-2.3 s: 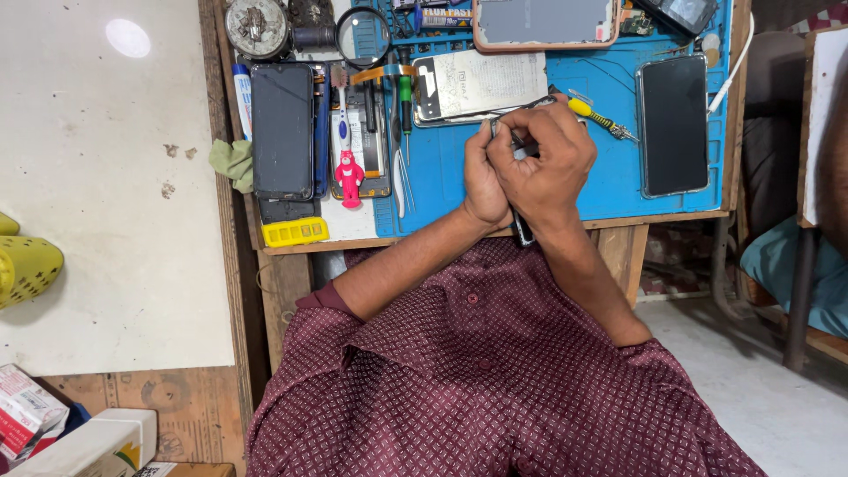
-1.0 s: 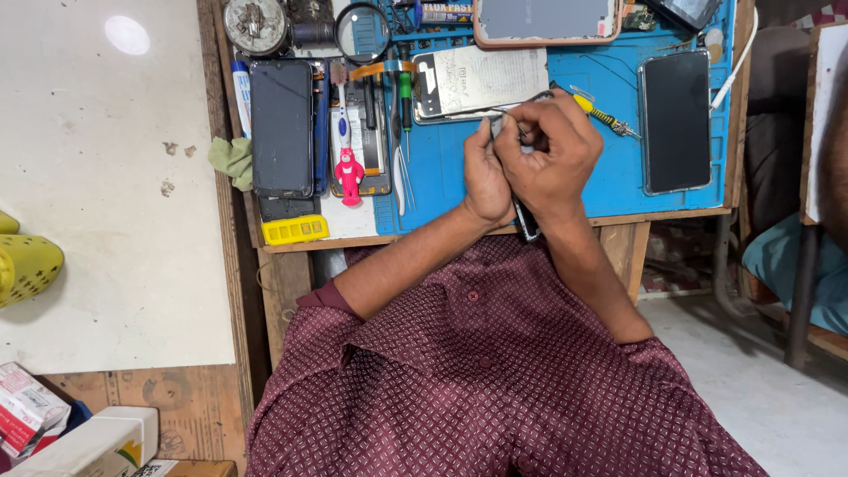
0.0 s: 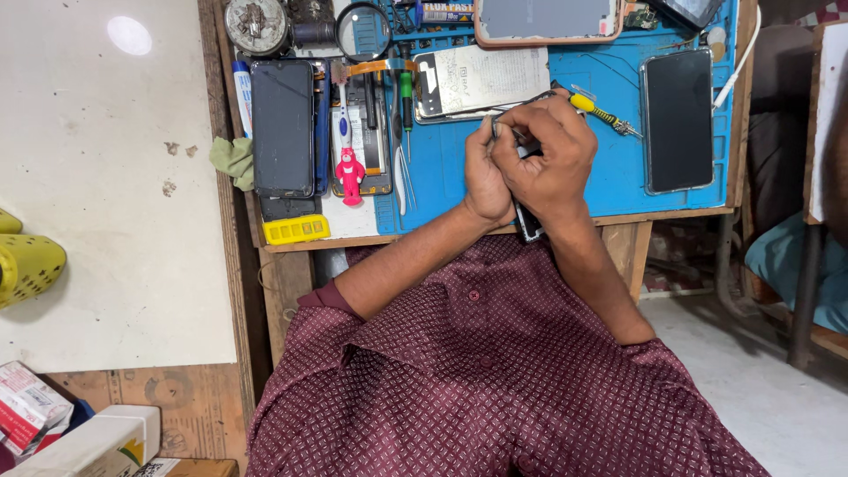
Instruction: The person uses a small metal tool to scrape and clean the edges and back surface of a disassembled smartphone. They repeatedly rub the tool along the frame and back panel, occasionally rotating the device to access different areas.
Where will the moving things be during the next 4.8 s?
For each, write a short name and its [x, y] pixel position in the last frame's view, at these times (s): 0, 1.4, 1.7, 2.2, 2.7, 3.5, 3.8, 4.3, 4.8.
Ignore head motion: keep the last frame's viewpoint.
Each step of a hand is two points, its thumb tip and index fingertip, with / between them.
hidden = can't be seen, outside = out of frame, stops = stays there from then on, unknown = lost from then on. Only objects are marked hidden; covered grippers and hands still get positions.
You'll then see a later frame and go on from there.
disassembled smartphone frame: [533, 166] [533, 166] [534, 165] [536, 163] [531, 163] [524, 165] [501, 152] [544, 155] [539, 196]
small metal scraping tool: hidden hidden hidden [562, 107] [547, 112] [550, 114] [589, 122] [613, 132] [627, 134]
left hand: [486, 121]/[533, 121] [485, 121]/[528, 126] [485, 122]/[525, 115] [482, 122]/[524, 100] [481, 116]/[525, 91] [474, 124]/[525, 99] [432, 126]/[485, 68] [447, 117]/[520, 83] [498, 151]/[559, 157]
right hand: [501, 129]/[509, 119] [504, 127]/[512, 122] [516, 117]/[522, 113] [552, 94]/[559, 94] [542, 101]/[550, 97] [545, 104]/[553, 97] [575, 122]/[581, 117] [604, 130]/[607, 126] [621, 141]/[630, 132]

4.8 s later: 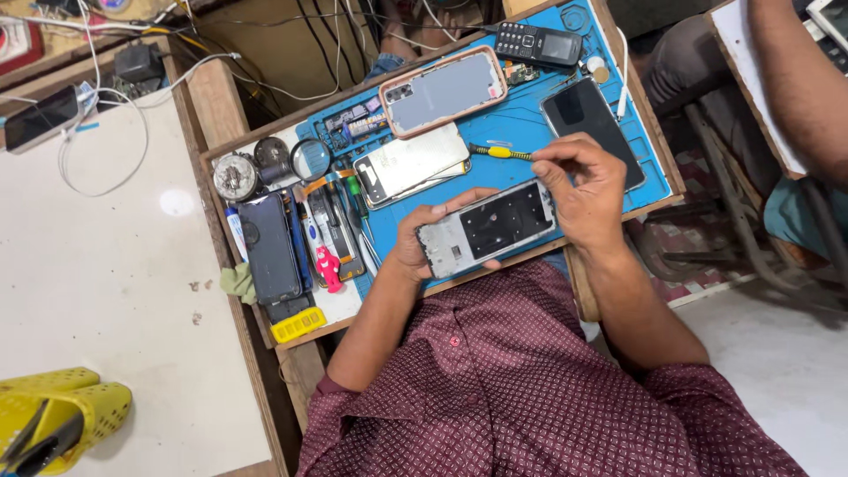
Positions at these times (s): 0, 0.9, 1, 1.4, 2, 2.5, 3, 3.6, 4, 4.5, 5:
disassembled smartphone frame: [486, 229] [480, 209] [481, 209] [477, 194] [479, 187] [481, 185] [484, 180] [475, 177] stops
small metal scraping tool: [535, 159] [541, 160] [538, 162] [500, 174] [418, 218] [423, 222] [423, 209] [419, 217] [426, 206] [417, 219] [419, 212]
left hand: [434, 205]/[496, 193] [438, 204]/[486, 176] [439, 201]/[486, 174] [431, 179]/[479, 168] [435, 180]/[477, 163] [436, 180]/[478, 161] [440, 175]/[477, 159] [431, 178]/[467, 152] stops
right hand: [532, 166]/[537, 156] [548, 164]/[549, 158] [551, 160]/[548, 155] [505, 179]/[505, 167] [424, 224]/[420, 213] [430, 225]/[427, 218] [426, 212]/[430, 207] [423, 220]/[425, 212] [426, 211]/[431, 204] [422, 224]/[424, 214] [423, 217]/[425, 208]

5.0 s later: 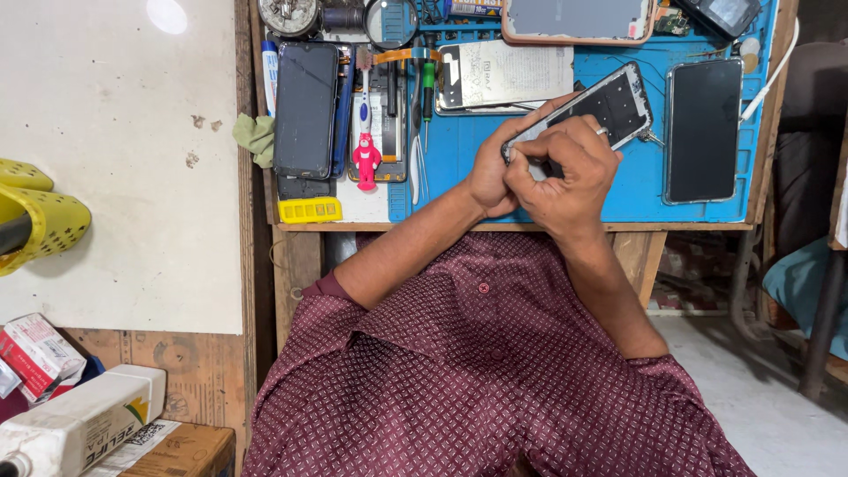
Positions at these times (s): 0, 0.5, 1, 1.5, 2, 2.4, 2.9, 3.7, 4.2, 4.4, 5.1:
small metal scraping tool: [514, 150] [516, 158] [512, 156] [511, 163] [511, 161] [513, 156] [519, 147] [533, 137] [564, 123] [547, 134] [537, 144]
right hand: [515, 157]/[524, 148] [521, 160]/[529, 154] [513, 162]/[525, 155] [515, 168]/[525, 161] [516, 168]/[524, 161] [517, 161]/[526, 155] [519, 156]/[531, 149] [532, 144]/[544, 139] [564, 129]/[575, 127] [550, 143]/[562, 136] [534, 154]/[549, 151]

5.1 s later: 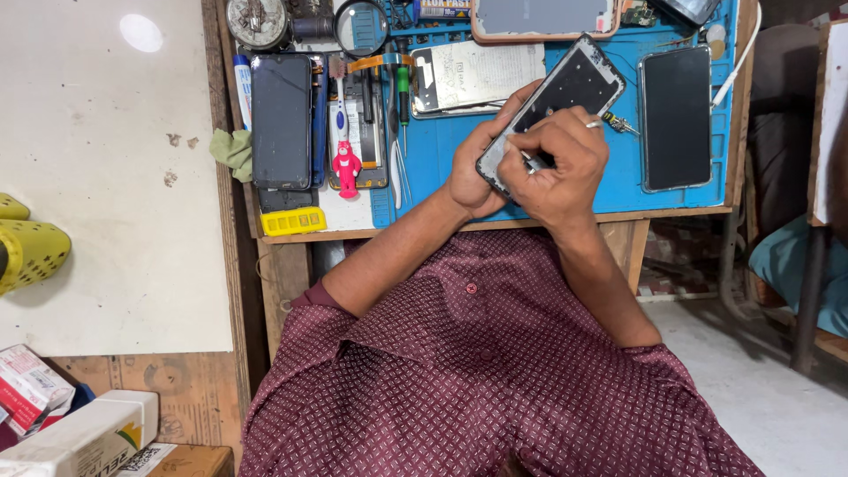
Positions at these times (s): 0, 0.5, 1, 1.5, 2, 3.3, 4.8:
small metal scraping tool: [509, 140] [491, 160] [504, 142] [482, 160] [480, 159] [491, 141] [517, 123]
right hand: [507, 151]/[520, 146] [498, 159]/[507, 156] [502, 148]/[511, 145] [490, 165]/[494, 156] [489, 164]/[493, 155] [492, 148]/[502, 144] [516, 130]/[528, 125]

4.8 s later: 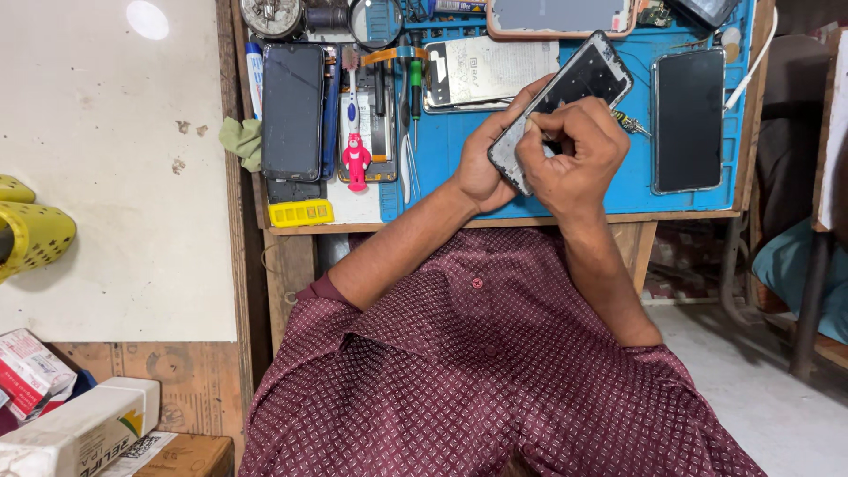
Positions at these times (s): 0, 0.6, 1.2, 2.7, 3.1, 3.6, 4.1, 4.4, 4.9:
small metal scraping tool: [530, 119] [507, 145] [495, 163] [502, 143] [494, 159] [497, 148] [496, 155] [496, 152] [496, 159]
right hand: [529, 126]/[541, 122] [509, 153]/[519, 146] [502, 167]/[501, 157] [502, 154]/[509, 145] [502, 166]/[501, 154] [502, 155]/[505, 143] [505, 158]/[501, 147] [501, 157]/[502, 145] [502, 164]/[503, 152]

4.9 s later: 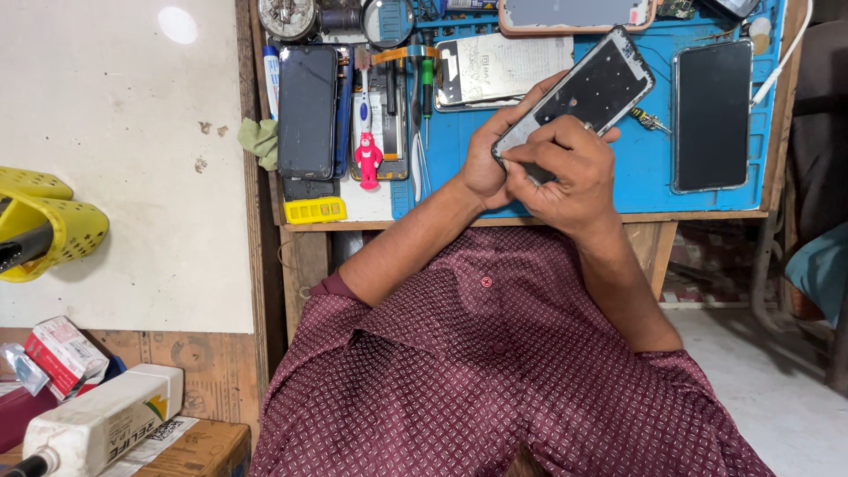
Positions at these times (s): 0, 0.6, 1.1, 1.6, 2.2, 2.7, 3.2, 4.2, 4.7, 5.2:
small metal scraping tool: [504, 158] [514, 145] [533, 127] [514, 142] [517, 139] [536, 124] [507, 148] [541, 118] stops
right hand: [510, 163]/[510, 150] [514, 152]/[523, 142] [532, 133]/[541, 125] [515, 149]/[525, 139] [517, 145]/[527, 137] [535, 131]/[547, 125] [509, 156]/[517, 145] [543, 126]/[552, 117] stops

